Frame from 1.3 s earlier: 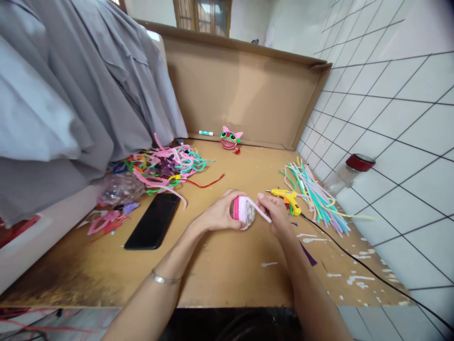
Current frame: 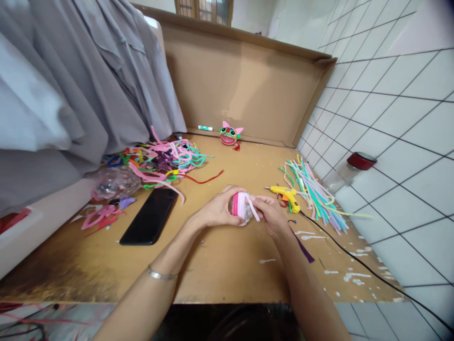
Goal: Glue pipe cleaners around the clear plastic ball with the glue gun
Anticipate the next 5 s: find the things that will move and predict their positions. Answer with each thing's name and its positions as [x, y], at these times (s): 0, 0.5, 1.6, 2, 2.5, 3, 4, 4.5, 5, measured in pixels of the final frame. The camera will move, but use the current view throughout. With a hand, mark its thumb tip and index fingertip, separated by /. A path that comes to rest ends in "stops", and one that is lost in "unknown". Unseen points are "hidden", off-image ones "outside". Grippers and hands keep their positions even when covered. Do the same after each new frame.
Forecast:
yellow glue gun: [288, 195] [296, 193] [273, 183] stops
left hand: [165, 222]/[170, 195] [162, 211]/[163, 188] [162, 213]/[163, 189] stops
right hand: [173, 197]/[177, 211] [202, 193]/[210, 192] [193, 195]/[201, 187] stops

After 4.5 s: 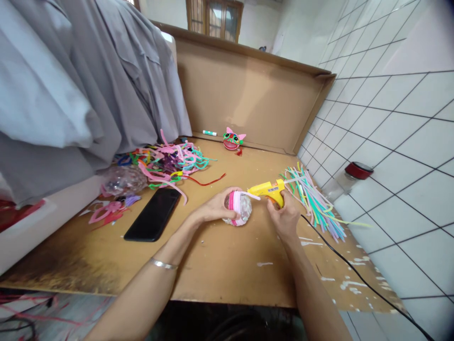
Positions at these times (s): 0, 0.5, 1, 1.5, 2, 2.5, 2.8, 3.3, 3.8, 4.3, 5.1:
yellow glue gun: [270, 189] [270, 190] [270, 190] [270, 191] [286, 197] [285, 193] [290, 202] stops
right hand: [195, 200]/[199, 193] [196, 199]/[199, 193] [196, 200]/[200, 193] [191, 200]/[196, 196] [204, 201]/[210, 201] [211, 199]/[214, 188] [184, 214]/[183, 198] [181, 208]/[177, 206] [176, 212]/[168, 201] [173, 213]/[166, 202] [172, 214]/[166, 203]

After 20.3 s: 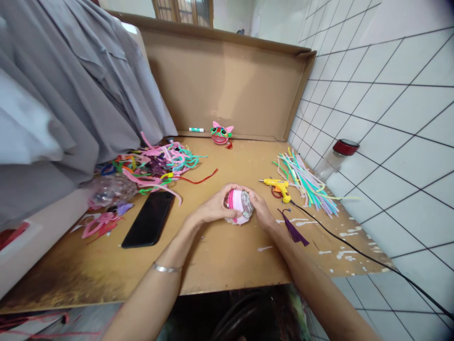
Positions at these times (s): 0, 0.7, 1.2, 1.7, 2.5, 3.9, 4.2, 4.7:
clear plastic ball wrapped with pink pipe cleaners: [239, 205] [239, 202] [238, 201] [235, 195] [234, 192] [237, 188] [234, 185] [235, 193]
yellow glue gun: [280, 186] [280, 186] [280, 186] [280, 186] [280, 186] [279, 170] [278, 168] [284, 177]
left hand: [164, 215]/[165, 193] [163, 216]/[170, 191] [164, 214]/[167, 190] [165, 213]/[167, 192] [163, 211]/[164, 189] [162, 206]/[162, 187] [157, 205]/[159, 186] [158, 206]/[158, 187]
right hand: [174, 192]/[162, 188] [177, 190]/[165, 189] [176, 199]/[175, 185] [170, 207]/[168, 203] [174, 205]/[175, 212] [196, 186]/[208, 185] [198, 186]/[211, 185] [196, 188]/[211, 189]

